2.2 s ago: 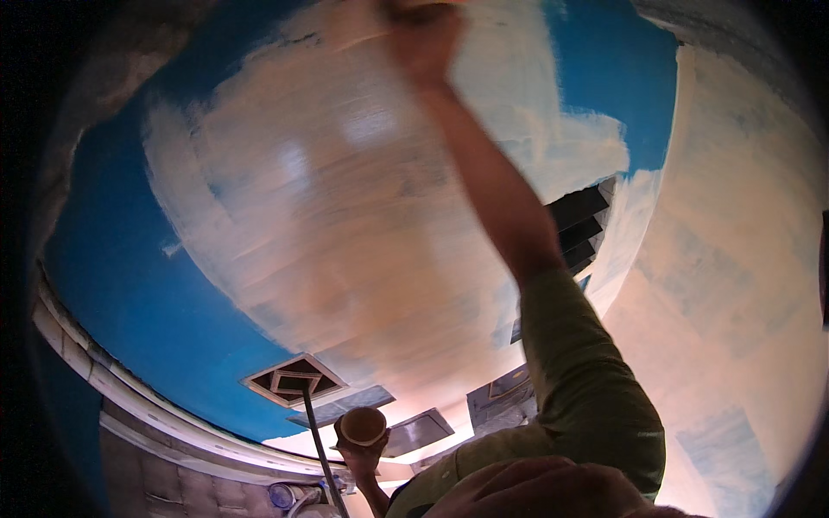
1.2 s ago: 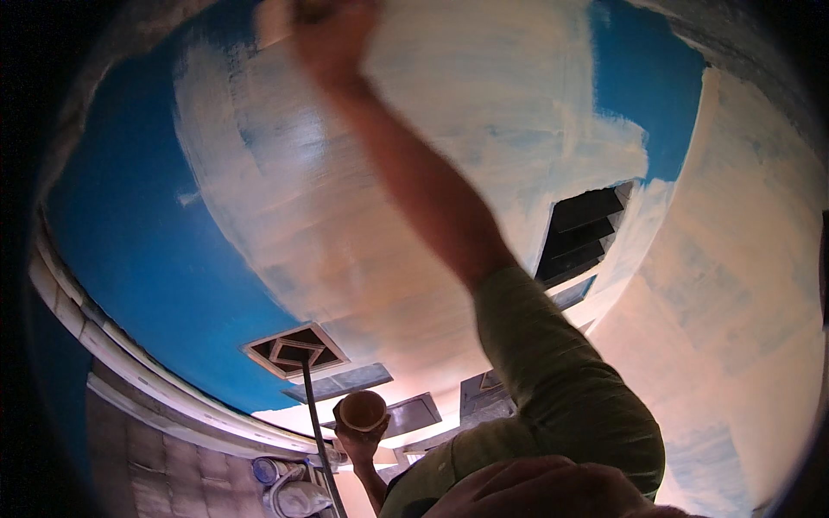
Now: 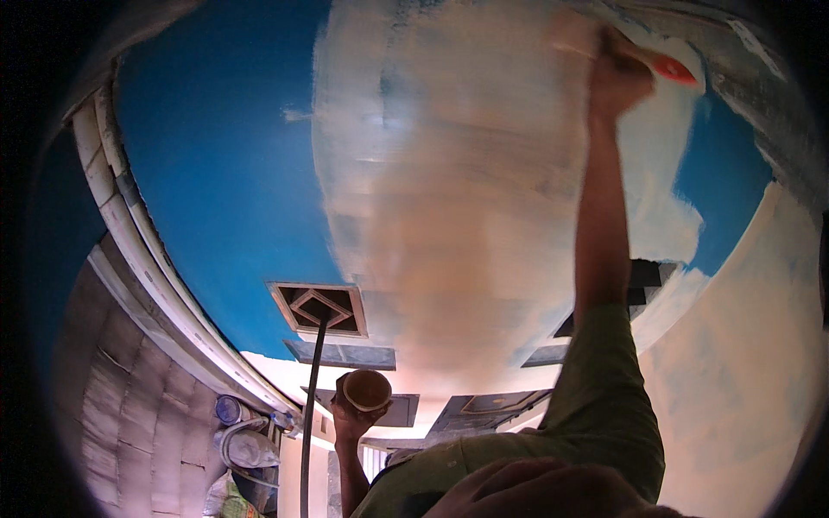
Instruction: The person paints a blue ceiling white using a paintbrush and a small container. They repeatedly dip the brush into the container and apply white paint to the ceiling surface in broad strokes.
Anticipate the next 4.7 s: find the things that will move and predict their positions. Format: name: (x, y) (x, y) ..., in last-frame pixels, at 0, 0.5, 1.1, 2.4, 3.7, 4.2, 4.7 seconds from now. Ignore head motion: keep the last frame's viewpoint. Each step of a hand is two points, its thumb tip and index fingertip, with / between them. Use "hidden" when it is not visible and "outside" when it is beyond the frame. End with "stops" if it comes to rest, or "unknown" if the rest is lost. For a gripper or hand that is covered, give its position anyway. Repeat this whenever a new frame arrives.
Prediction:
small round paint container: (367, 391) (379, 383) (389, 368) (433, 359) (442, 364) (449, 352) (449, 333)
paintbrush with red-tipped handle: (622, 52) outside (617, 192) (474, 360) (503, 368) (507, 336) (508, 333)
left hand: (390, 404)/(358, 375) (404, 395)/(374, 365) (414, 386)/(383, 349) (442, 383)/(416, 336) (446, 393)/(416, 343) (465, 375)/(437, 325) (469, 354)/(439, 308)
right hand: (600, 30)/(609, 40) outside (614, 190)/(623, 185) (455, 367)/(444, 354) (485, 359)/(488, 335) (499, 340)/(502, 327) (503, 339)/(508, 321)

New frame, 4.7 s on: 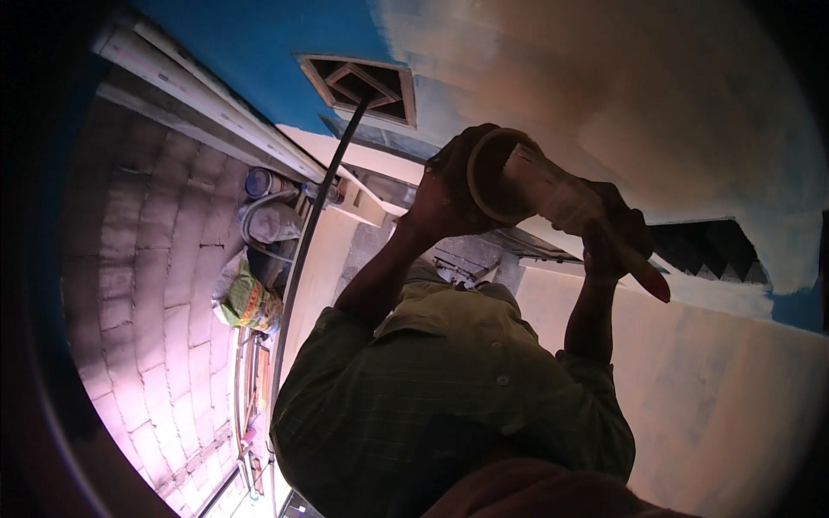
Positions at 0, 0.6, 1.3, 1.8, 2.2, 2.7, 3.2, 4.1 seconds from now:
small round paint container: (504, 176) (502, 198) (497, 177) (489, 164) (489, 164) (492, 144) (502, 111) (480, 129)
paintbrush with red-tipped handle: (583, 218) (571, 239) (571, 216) (566, 210) (569, 206) (713, 145) hidden hidden
left hand: (519, 216)/(503, 135) (509, 233)/(499, 159) (516, 212)/(504, 144) (507, 199)/(494, 131) (505, 196)/(489, 126) (515, 186)/(494, 102) (534, 162)/(507, 68) (509, 173)/(484, 94)
right hand: (572, 220)/(590, 202) (560, 234)/(566, 218) (551, 213)/(560, 200) (548, 196)/(555, 183) (555, 189)/(566, 194) (702, 121)/(706, 129) unknown

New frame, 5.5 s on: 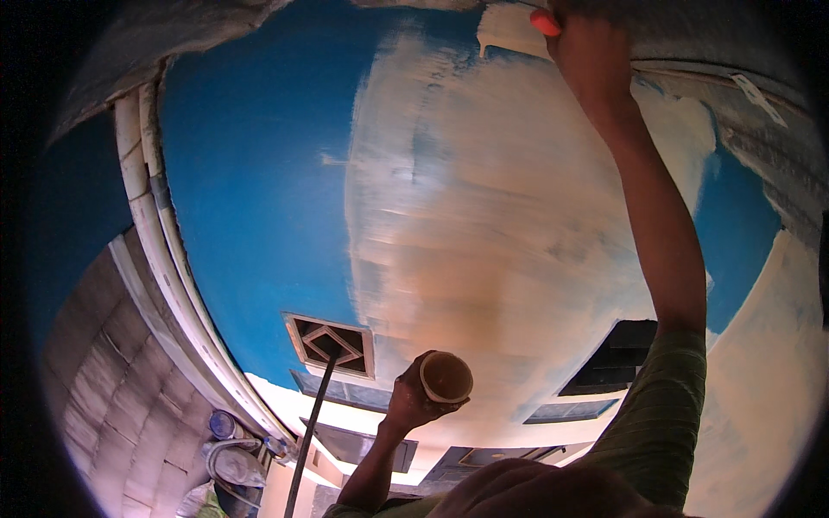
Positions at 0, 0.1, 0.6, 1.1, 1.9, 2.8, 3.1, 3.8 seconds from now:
small round paint container: (444, 378) (443, 380) (442, 381) (444, 384) (441, 387) (436, 397) (433, 397) (442, 399)
paintbrush with red-tipped handle: (544, 22) (549, 18) (580, 53) (578, 56) (438, 43) (396, 39) (413, 9) (686, 139)
left hand: (466, 402)/(441, 357) (465, 402)/(440, 357) (464, 404)/(441, 359) (465, 406)/(440, 363) (462, 409)/(438, 368) (457, 416)/(433, 379) stops
right hand: (559, 20)/(567, 14) (540, 7)/(552, 6) (561, 44)/(573, 41) (572, 60)/(584, 51) (432, 20)/(450, 30) (408, 39)/(411, 37) (397, 23)/(407, 19) (671, 124)/(677, 121)

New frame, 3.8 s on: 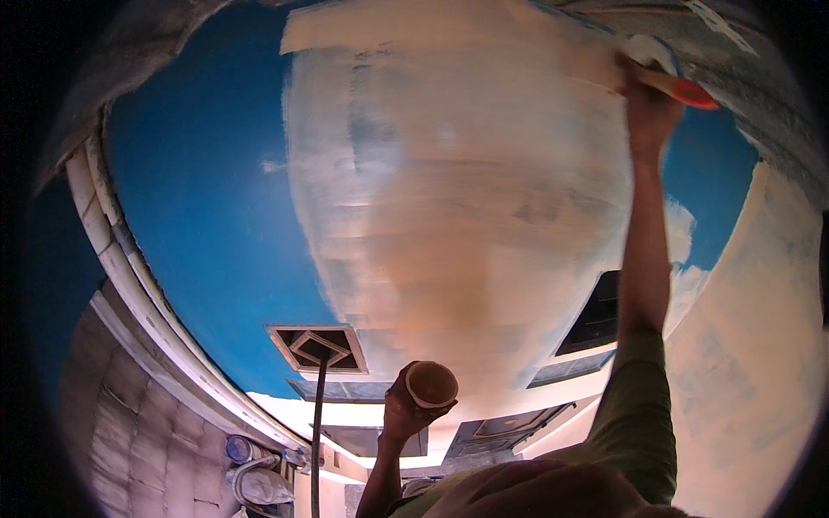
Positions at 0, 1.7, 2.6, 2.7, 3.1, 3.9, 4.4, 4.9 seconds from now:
small round paint container: (430, 386) (416, 394) (386, 410) (376, 412) (383, 407) (368, 414) (374, 417) (369, 429)
paintbrush with red-tipped handle: (640, 75) outside (429, 21) (422, 25) (392, 46) (343, 278) (323, 4) (320, 268)
left hand: (454, 402)/(423, 365) (442, 409)/(408, 378) (412, 421)/(376, 396) (404, 421)/(366, 397) (409, 419)/(374, 392) (394, 423)/(356, 401) (401, 425)/(366, 403) (395, 437)/(359, 414)
right hand: (621, 62)/(627, 58) outside (305, 18)/(328, 16) (356, 10)/(376, 12) (370, 68)/(358, 43) (351, 277)/(329, 266) (307, 20)/(315, 15) (322, 290)/(316, 288)

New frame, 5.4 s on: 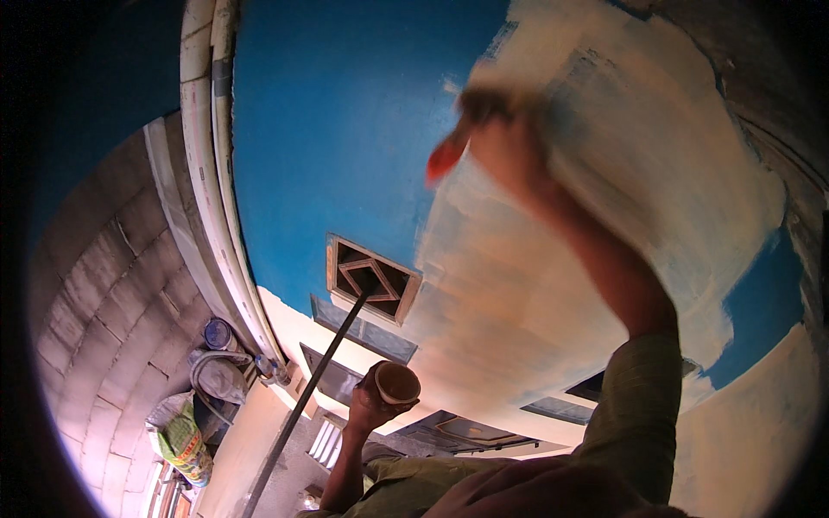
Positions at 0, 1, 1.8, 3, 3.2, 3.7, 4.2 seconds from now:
small round paint container: (396, 385) (399, 381) (388, 382) (369, 386) (375, 390) (381, 383) (385, 382)
paintbrush with red-tipped handle: (468, 120) (467, 282) (446, 306) (454, 197) (412, 316) (599, 232) (480, 405)
left hand: (416, 403)/(391, 365) (417, 400)/(395, 363) (408, 400)/(386, 367) (390, 403)/(365, 372) (395, 407)/(371, 374) (404, 401)/(383, 369) (403, 403)/(385, 369)
right hand: (486, 137)/(479, 121) (470, 281)/(461, 262) (456, 311)/(446, 288) (453, 194)/(445, 177) (414, 322)/(411, 307) (553, 194)/(558, 185) (471, 406)/(474, 398)

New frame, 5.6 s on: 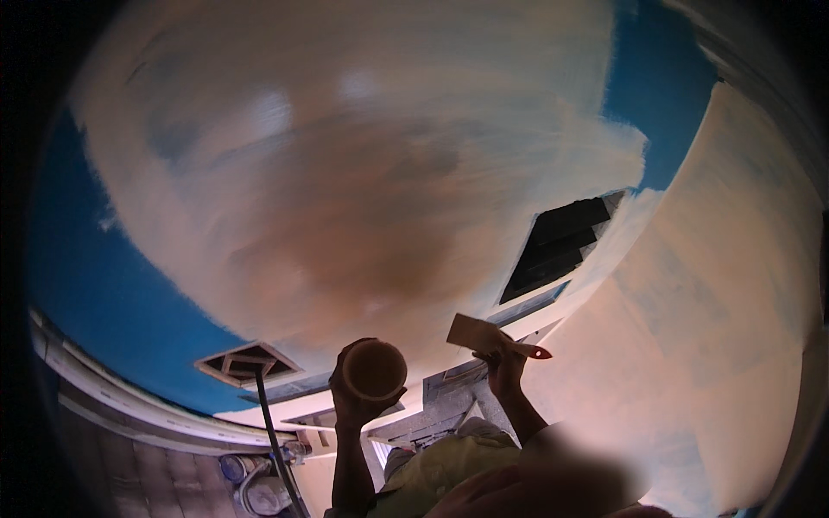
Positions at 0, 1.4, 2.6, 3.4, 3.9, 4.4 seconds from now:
small round paint container: (373, 370) (403, 385) (404, 398) (415, 397) (422, 397) (421, 393)
paintbrush with red-tipped handle: (497, 341) (468, 378) (466, 404) (482, 398) (451, 406) (468, 406)
left hand: (406, 389)/(368, 345) (424, 405)/(384, 361) (422, 415)/(386, 373) unknown
right hand: (503, 338)/(496, 330) (477, 393)/(465, 354) (457, 411)/(439, 375) (464, 410)/(449, 382) (427, 410)/(399, 382) (446, 411)/(419, 381)

